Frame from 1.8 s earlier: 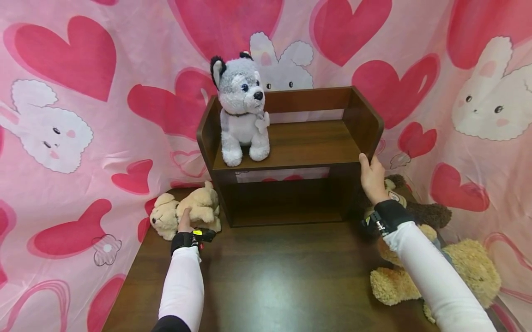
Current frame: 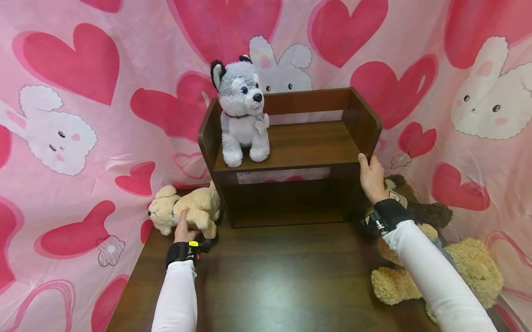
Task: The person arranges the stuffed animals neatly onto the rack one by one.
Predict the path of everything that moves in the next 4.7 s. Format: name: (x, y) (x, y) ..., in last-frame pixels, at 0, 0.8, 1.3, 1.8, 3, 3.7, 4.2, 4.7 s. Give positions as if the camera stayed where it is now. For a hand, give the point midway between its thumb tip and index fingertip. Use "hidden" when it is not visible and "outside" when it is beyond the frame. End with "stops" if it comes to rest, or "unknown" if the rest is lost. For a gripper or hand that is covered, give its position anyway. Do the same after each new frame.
cream plush puppy: (186, 208) (175, 206) (170, 204) (164, 202) (160, 204) (161, 203) (168, 204) (178, 205)
left hand: (188, 211) (177, 207) (172, 206) (165, 206) (157, 214) (158, 215) (164, 216) (176, 215)

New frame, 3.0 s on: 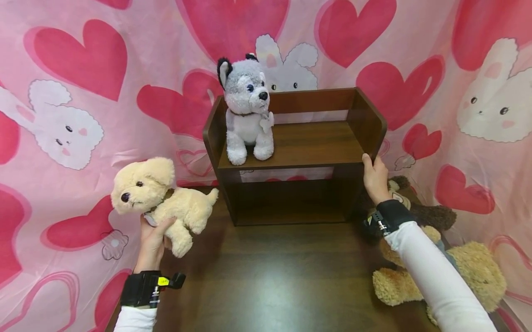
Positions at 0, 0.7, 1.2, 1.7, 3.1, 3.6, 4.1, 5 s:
cream plush puppy: (165, 200) (166, 199) (172, 201) (183, 201) (217, 200) (229, 199) (240, 199) (258, 196)
left hand: (161, 210) (162, 211) (168, 212) (180, 212) (213, 212) (223, 210) (232, 210) (249, 206)

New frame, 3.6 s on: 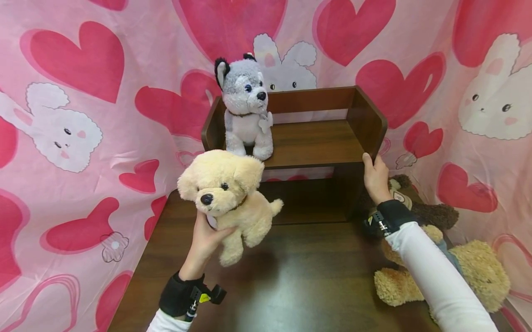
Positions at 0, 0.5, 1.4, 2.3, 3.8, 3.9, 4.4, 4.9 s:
cream plush puppy: (229, 200) (239, 200) (257, 197) (271, 189) (280, 164) (282, 161) (283, 149) (291, 137)
left hand: (223, 211) (232, 211) (248, 207) (264, 202) (277, 176) (278, 174) (282, 162) (287, 152)

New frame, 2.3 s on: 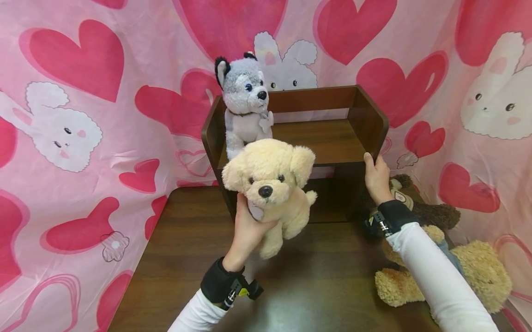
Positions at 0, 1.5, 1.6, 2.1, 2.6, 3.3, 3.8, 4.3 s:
cream plush puppy: (272, 189) (281, 164) (282, 161) (284, 148) (292, 136) (295, 127) (303, 123) (310, 119)
left hand: (265, 202) (278, 176) (279, 174) (283, 162) (288, 151) (291, 143) (300, 140) (306, 134)

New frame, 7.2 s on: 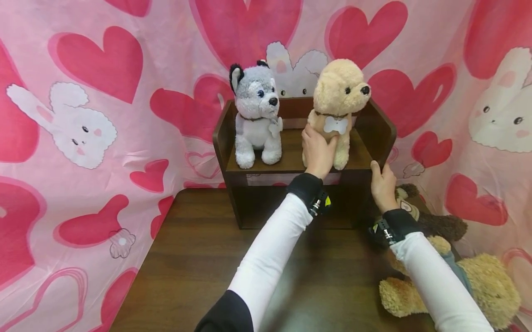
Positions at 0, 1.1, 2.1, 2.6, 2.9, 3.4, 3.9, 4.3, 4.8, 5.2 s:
left hand: (324, 126) (318, 134) (313, 161) (311, 179) (304, 185) (298, 192) (292, 199) (286, 202) (280, 201) (275, 202)

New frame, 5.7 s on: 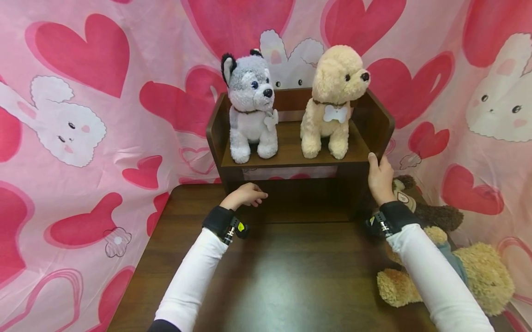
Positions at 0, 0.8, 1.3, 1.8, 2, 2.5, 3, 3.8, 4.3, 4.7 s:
left hand: (265, 198) (255, 204) (246, 207) (238, 208) (236, 209) (230, 208) (227, 207) (222, 197) (221, 192) (222, 190)

